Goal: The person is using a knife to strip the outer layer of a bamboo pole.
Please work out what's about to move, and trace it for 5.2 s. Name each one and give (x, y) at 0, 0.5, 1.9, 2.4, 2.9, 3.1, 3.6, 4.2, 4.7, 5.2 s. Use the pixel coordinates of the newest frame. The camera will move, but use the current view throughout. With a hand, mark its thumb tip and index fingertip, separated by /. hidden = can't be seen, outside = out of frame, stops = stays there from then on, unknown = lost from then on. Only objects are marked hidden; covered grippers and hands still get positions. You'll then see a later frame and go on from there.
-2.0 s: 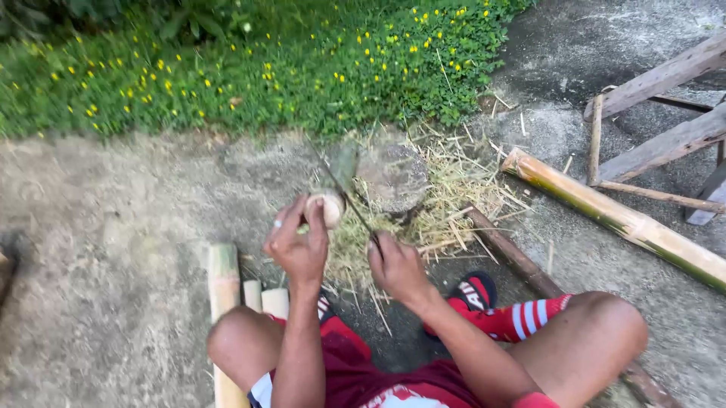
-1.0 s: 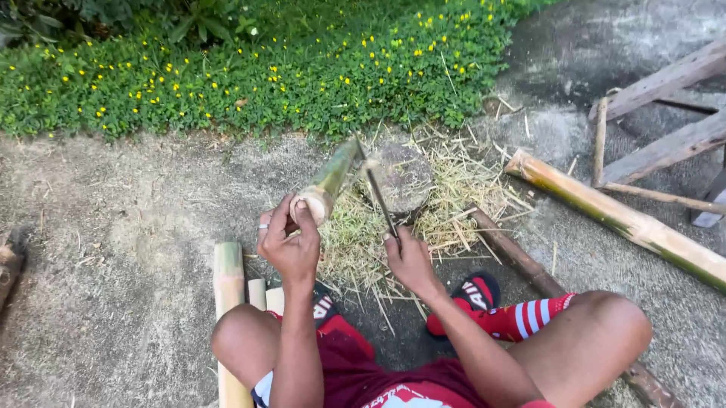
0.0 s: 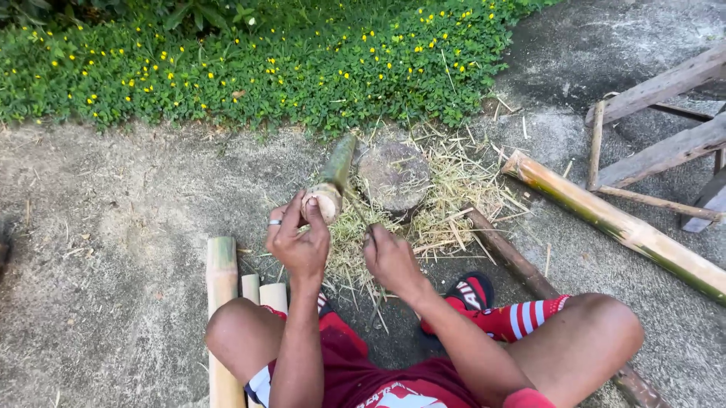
long dark knife: (356, 207) (350, 206) (359, 199) (356, 198) (345, 205) (349, 204) (344, 203) (350, 191) (347, 202) (351, 197)

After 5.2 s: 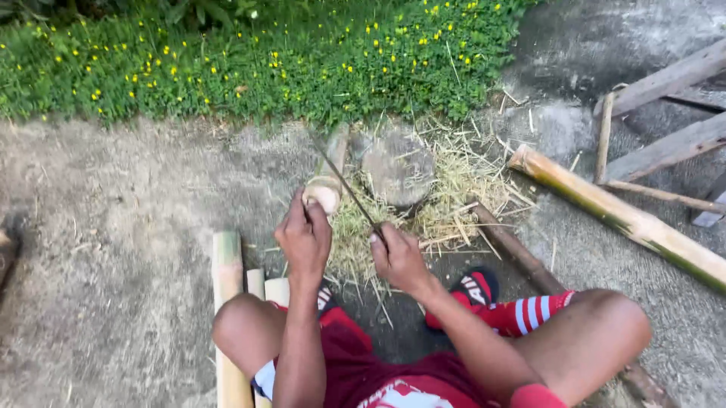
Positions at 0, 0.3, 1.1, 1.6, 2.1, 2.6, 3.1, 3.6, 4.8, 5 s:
left hand: (310, 212)/(303, 196) (306, 210)/(300, 193) (306, 211)/(300, 193) (305, 213)/(297, 192) (307, 213)/(298, 191) (307, 214)/(300, 192) (310, 215)/(298, 190) (305, 214)/(298, 192) (312, 206)/(308, 218) (310, 206)/(308, 218)
right hand: (373, 236)/(377, 238) (379, 249)/(377, 245) (373, 233)/(374, 239) (364, 237)/(365, 239) (368, 240)/(368, 239) (379, 258)/(376, 253) (377, 249)/(376, 245) (376, 257)/(372, 257) (366, 239)/(369, 243) (370, 247)/(370, 248)

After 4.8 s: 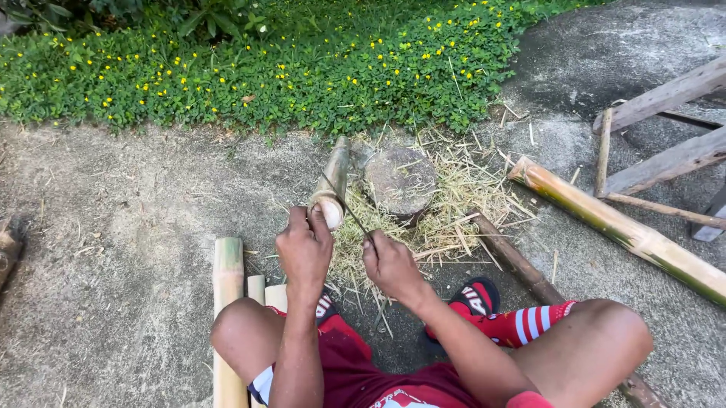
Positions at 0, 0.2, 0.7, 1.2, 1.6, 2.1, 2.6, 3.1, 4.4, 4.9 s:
long dark knife: (349, 210) (346, 201) (363, 206) (352, 195) (358, 205) (351, 214) (360, 198) (362, 223) (353, 212) (353, 201)
left hand: (316, 208)/(312, 221) (315, 209)/(312, 221) (316, 209)/(313, 222) (315, 210)/(312, 218) (315, 211)/(311, 220) (316, 210)/(313, 221) (308, 208)/(298, 200) (311, 210)/(304, 194) (315, 215)/(310, 200) (319, 213)/(313, 198)
right hand: (369, 243)/(371, 247) (372, 251)/(373, 251) (380, 256)/(378, 254) (380, 239)/(379, 242) (381, 240)/(380, 247) (373, 254)/(375, 254) (377, 250)/(375, 249) (375, 251)/(374, 248) (372, 245)/(375, 243) (378, 252)/(376, 251)

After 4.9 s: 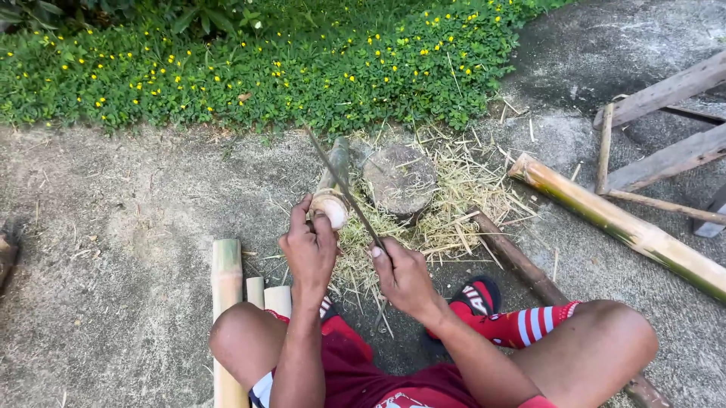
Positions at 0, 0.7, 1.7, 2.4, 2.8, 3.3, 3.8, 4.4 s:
green bamboo pole: (332, 185) (331, 185) (328, 187) (322, 185) (323, 185) (323, 181) (325, 188) (318, 192)
long dark knife: (351, 199) (366, 210) (353, 207) (334, 204) (336, 203) (342, 200) (356, 216) (389, 216)
left hand: (316, 212)/(310, 196) (315, 215)/(308, 198) (311, 216)/(304, 197) (307, 218)/(298, 203) (307, 216)/(299, 201) (310, 216)/(300, 203) (311, 215)/(301, 202) (295, 212)/(288, 202)
right hand: (377, 250)/(375, 249) (379, 238)/(380, 243) (376, 247)/(376, 244) (361, 240)/(366, 245) (363, 242)/(364, 243) (369, 246)/(368, 242) (371, 253)/(368, 254) (400, 238)/(402, 238)

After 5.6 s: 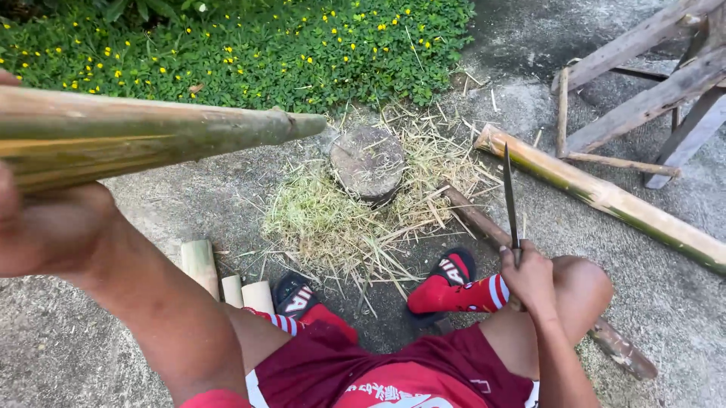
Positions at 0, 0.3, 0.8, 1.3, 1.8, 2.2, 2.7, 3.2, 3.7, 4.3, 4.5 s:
green bamboo pole: (142, 134) (190, 145) (193, 184) (234, 178) (247, 172) (268, 180) (285, 190) (288, 196) (292, 199) (259, 219) (240, 218)
long dark knife: (510, 210) (502, 216) (391, 199) (356, 187) (354, 177) (358, 182) (361, 182) (361, 185) (362, 181) (378, 193) (381, 181)
left hand: (103, 148)/outside (133, 143)/(23, 64) (243, 164)/(173, 145) (295, 169)/(241, 140) (305, 169)/(254, 139) (318, 175)/(266, 138) (327, 184)/(282, 146) (331, 190)/(285, 148) (336, 196)/(290, 152) (316, 206)/(266, 167) (305, 198)/(243, 170)
right hand: (506, 248)/(514, 248) (496, 252)/(499, 251) (402, 247)/(409, 225) (370, 228)/(374, 207) (371, 227)/(376, 210) (372, 223)/(378, 210) (375, 224)/(380, 213) (376, 228)/(382, 214) (375, 228)/(381, 213) (389, 235)/(393, 221) (387, 230)/(392, 216)

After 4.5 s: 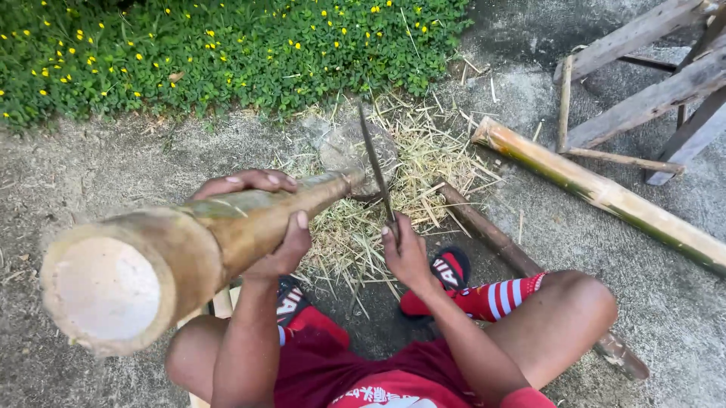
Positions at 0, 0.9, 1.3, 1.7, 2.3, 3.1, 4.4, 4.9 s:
green bamboo pole: (233, 233) (244, 219) (251, 228) (249, 219) (248, 224) (251, 217) (253, 204) (239, 203)
long dark knife: (380, 178) (351, 178) (352, 185) (348, 178) (354, 186) (414, 216) (354, 172) (350, 165)
left hand: (303, 209)/(234, 181) (304, 197)/(234, 181) (307, 198)/(240, 178) (309, 199)/(241, 178) (307, 192)/(233, 171) (304, 187)/(234, 176) (307, 184)/(244, 167) (297, 186)/(218, 170)
right hand: (386, 229)/(391, 214) (368, 231)/(374, 213) (365, 229)/(371, 217) (372, 229)/(380, 212) (366, 227)/(373, 217) (379, 237)/(381, 224) (369, 224)/(372, 220) (364, 220)/(372, 221)

